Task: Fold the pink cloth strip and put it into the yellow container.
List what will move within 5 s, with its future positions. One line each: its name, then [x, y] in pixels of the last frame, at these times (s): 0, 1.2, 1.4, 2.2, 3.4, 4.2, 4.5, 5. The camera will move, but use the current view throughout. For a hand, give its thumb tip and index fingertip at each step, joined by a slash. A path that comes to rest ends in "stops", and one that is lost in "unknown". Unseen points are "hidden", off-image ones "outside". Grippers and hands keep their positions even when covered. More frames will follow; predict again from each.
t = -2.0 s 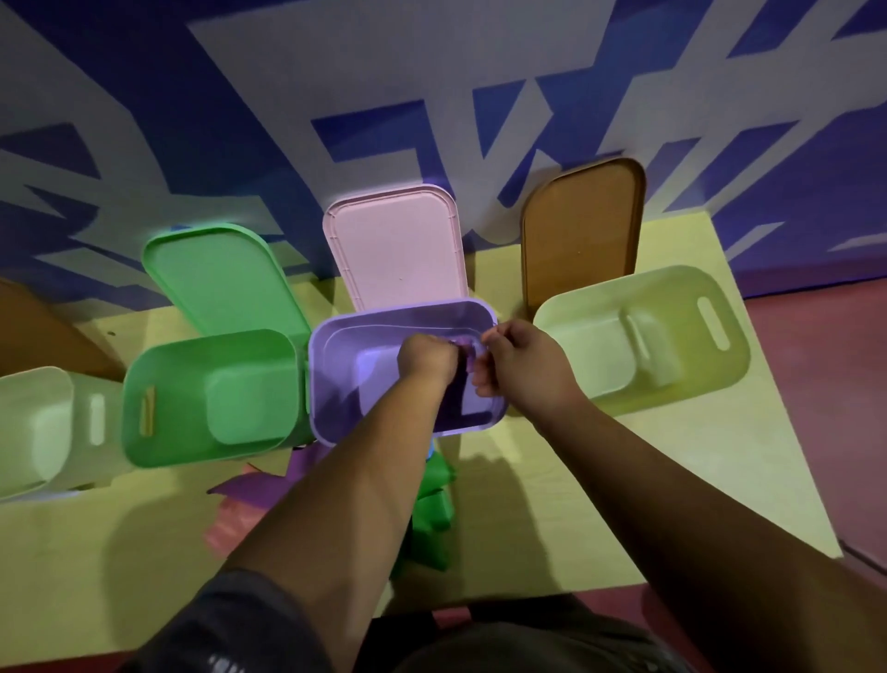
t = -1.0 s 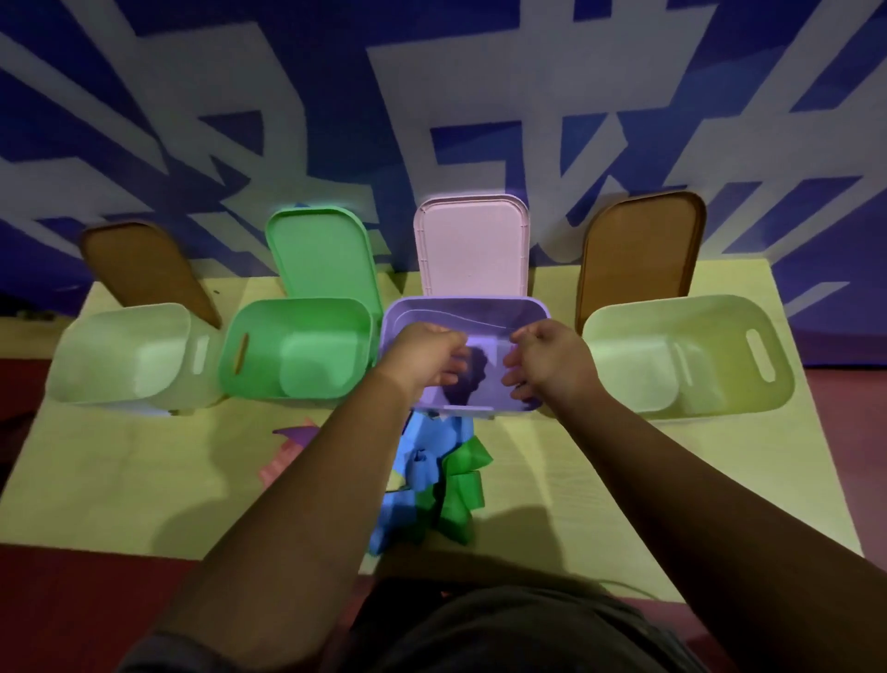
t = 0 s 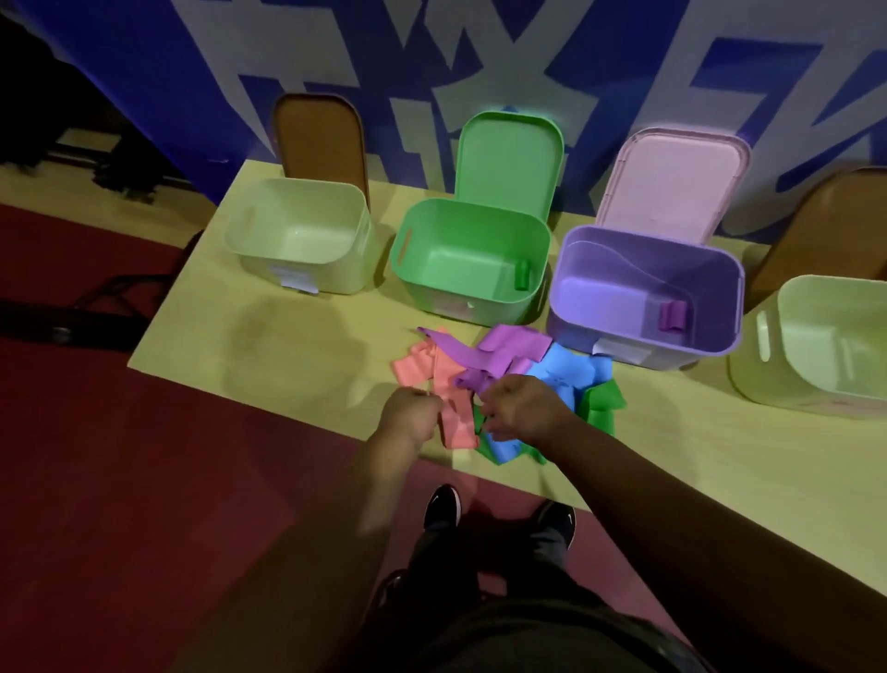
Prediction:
pink cloth strip: [456, 416] [483, 304] [485, 303] [552, 235] [590, 254] [644, 213] [686, 209] [733, 197]
left hand: [443, 408]/[437, 408] [442, 257]/[473, 277] [461, 229]/[480, 223] [546, 190]/[568, 145] [608, 212]/[565, 274] [656, 188]/[612, 234] [678, 206]/[669, 226] [742, 148]/[761, 68]
right hand: [489, 404]/[484, 406] [482, 266]/[485, 273] [484, 267]/[492, 277] [617, 180]/[606, 167] [779, 148]/[779, 94] [845, 133]/[796, 120] [842, 111]/[812, 73] [852, 128]/[818, 76]

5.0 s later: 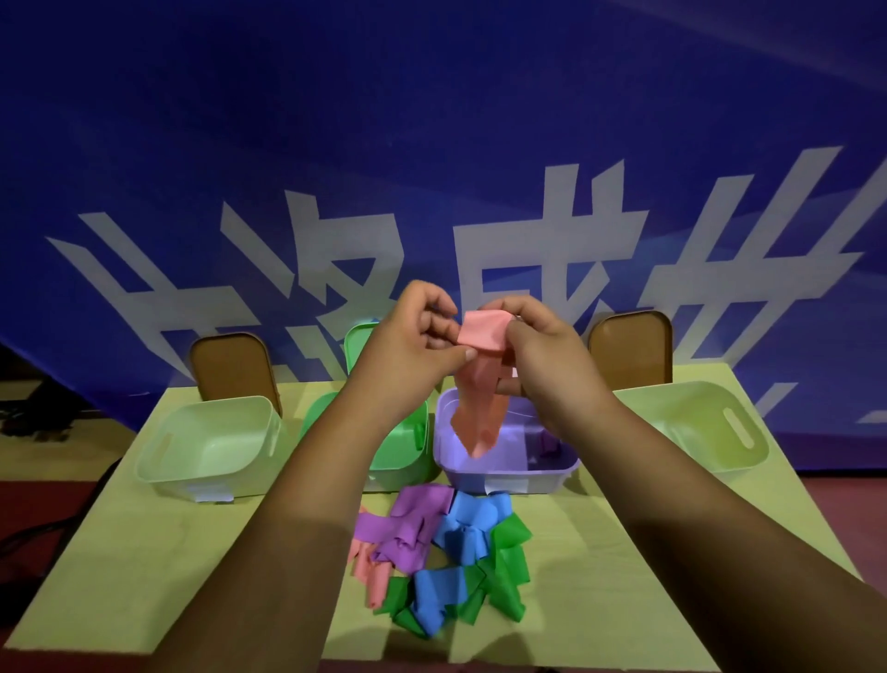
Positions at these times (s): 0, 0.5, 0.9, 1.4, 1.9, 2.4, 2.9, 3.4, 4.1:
pink cloth strip: [481, 377] [484, 383] [432, 375] [336, 338] [280, 365] [285, 377] [287, 376] [295, 389] [288, 382]
left hand: [465, 355]/[451, 320] [464, 349]/[471, 338] [416, 319]/[418, 308] [318, 282]/[321, 269] [260, 285]/[262, 274] [264, 302]/[267, 289] [267, 301]/[272, 295] [269, 314]/[269, 293] [262, 322]/[266, 296]
right hand: [514, 336]/[481, 318] [507, 359]/[472, 347] [451, 340]/[430, 325] [350, 295]/[339, 294] [290, 301]/[280, 302] [289, 300]/[283, 305] [281, 294]/[281, 317] [297, 292]/[285, 308] [294, 306]/[271, 305]

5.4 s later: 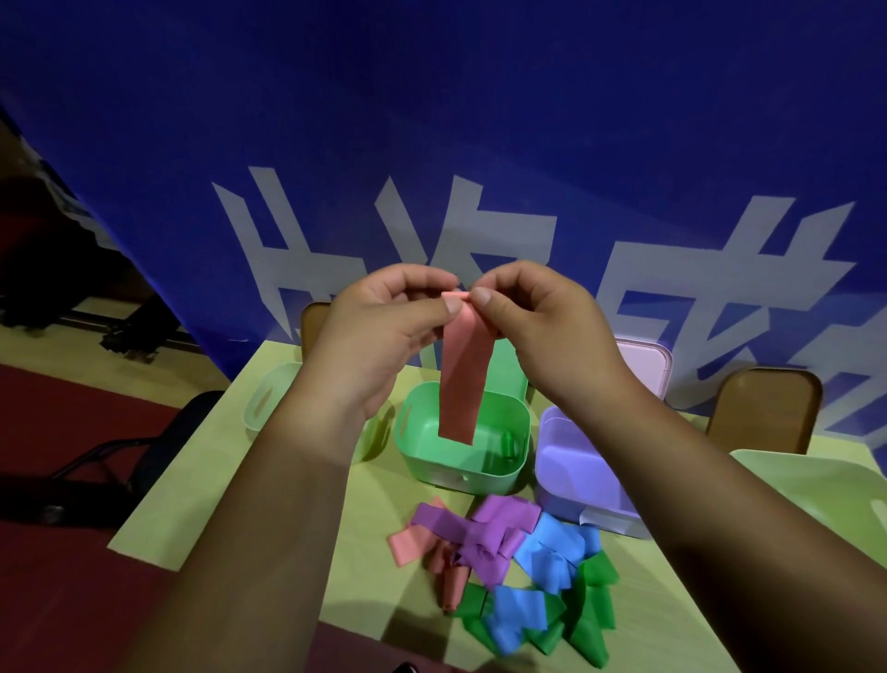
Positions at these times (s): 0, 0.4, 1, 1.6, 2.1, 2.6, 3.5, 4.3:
pink cloth strip: [464, 364] [480, 361] [492, 340] [522, 339] [510, 355] [526, 345] [534, 355] [627, 373]
left hand: [454, 308]/[452, 286] [458, 298]/[457, 283] [463, 292]/[467, 276] [502, 287]/[500, 271] [507, 284]/[508, 268] [514, 292]/[514, 272] [524, 290]/[521, 276] [621, 300]/[608, 281]
right hand: [480, 292]/[475, 295] [484, 291]/[479, 284] [501, 280]/[495, 270] [531, 274]/[530, 262] [538, 283]/[540, 277] [542, 281]/[540, 278] [545, 296]/[544, 290] [643, 300]/[642, 292]

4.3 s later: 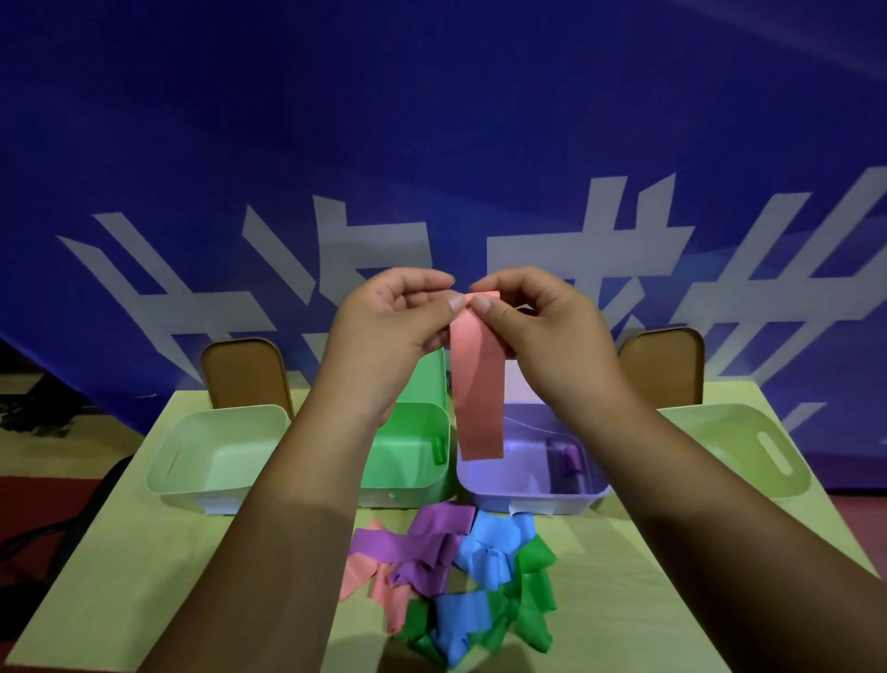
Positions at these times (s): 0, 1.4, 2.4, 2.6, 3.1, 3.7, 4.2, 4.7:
pink cloth strip: [478, 372] [482, 374] [346, 338] [355, 327] [330, 331] stops
left hand: [459, 302]/[448, 284] [460, 332]/[455, 307] [339, 289]/[340, 275] [334, 291]/[335, 271] [319, 288]/[314, 261] [317, 294]/[312, 263] [310, 296]/[311, 275] [308, 304]/[304, 280]
right hand: [479, 299]/[476, 291] [487, 312]/[479, 312] [370, 270]/[365, 276] [364, 267]/[359, 271] [349, 270]/[344, 271] [339, 279]/[339, 269] [331, 286]/[331, 271] [333, 298]/[332, 279]

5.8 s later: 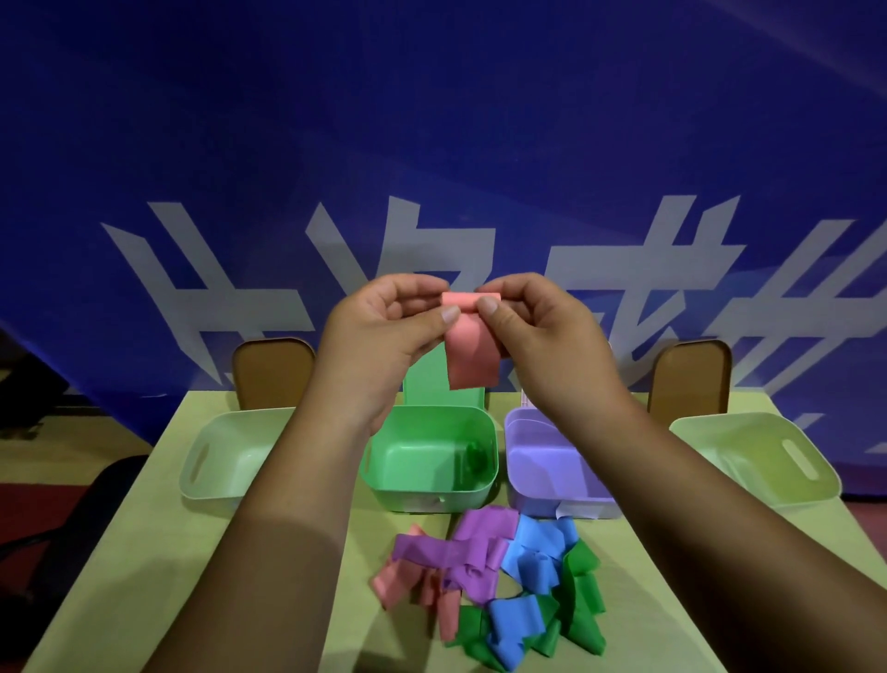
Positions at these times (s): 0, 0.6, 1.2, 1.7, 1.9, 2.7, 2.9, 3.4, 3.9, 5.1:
pink cloth strip: [471, 339] [477, 355] [480, 352] [485, 353] [487, 351] [488, 347] [489, 352] [489, 375] [479, 386] [433, 378]
left hand: [451, 315]/[442, 288] [468, 326]/[460, 308] [470, 332]/[464, 303] [481, 328]/[475, 310] [483, 331]/[478, 306] [479, 326]/[475, 305] [481, 333]/[478, 307] [482, 355]/[479, 322] [474, 365]/[476, 334] [421, 368]/[421, 344]
right hand: [489, 298]/[483, 294] [492, 315]/[492, 307] [503, 323]/[500, 317] [503, 329]/[504, 316] [506, 332]/[506, 318] [529, 318]/[511, 325] [528, 322]/[517, 332] [512, 354]/[509, 343] [498, 365]/[495, 357] [453, 353]/[448, 354]

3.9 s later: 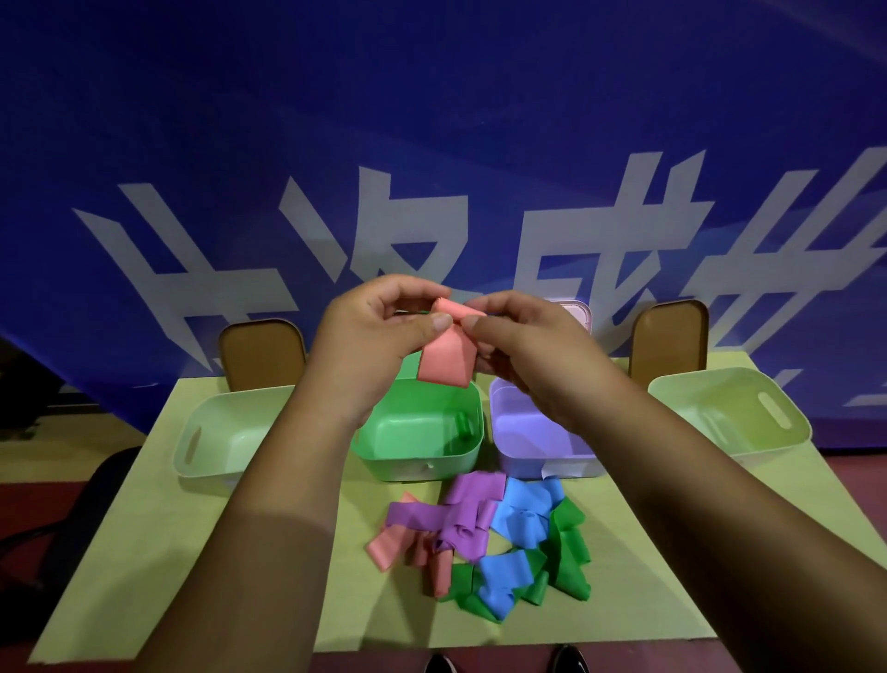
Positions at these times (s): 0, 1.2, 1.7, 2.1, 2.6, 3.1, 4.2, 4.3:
pink cloth strip: [449, 341] [405, 337] [415, 318] [415, 316] [497, 314] [675, 332] [753, 413] [747, 415]
left hand: [442, 321]/[443, 290] [393, 328]/[393, 305] [404, 323]/[414, 307] [409, 323]/[408, 299] [488, 318]/[488, 309] [669, 338]/[669, 328] [740, 422]/[740, 423] [731, 422]/[728, 427]
right hand: [466, 320]/[464, 314] [422, 310]/[419, 313] [432, 319]/[429, 302] [440, 310]/[430, 305] [506, 334]/[511, 310] [678, 342]/[684, 334] [801, 423]/[796, 414] [804, 425]/[795, 414]

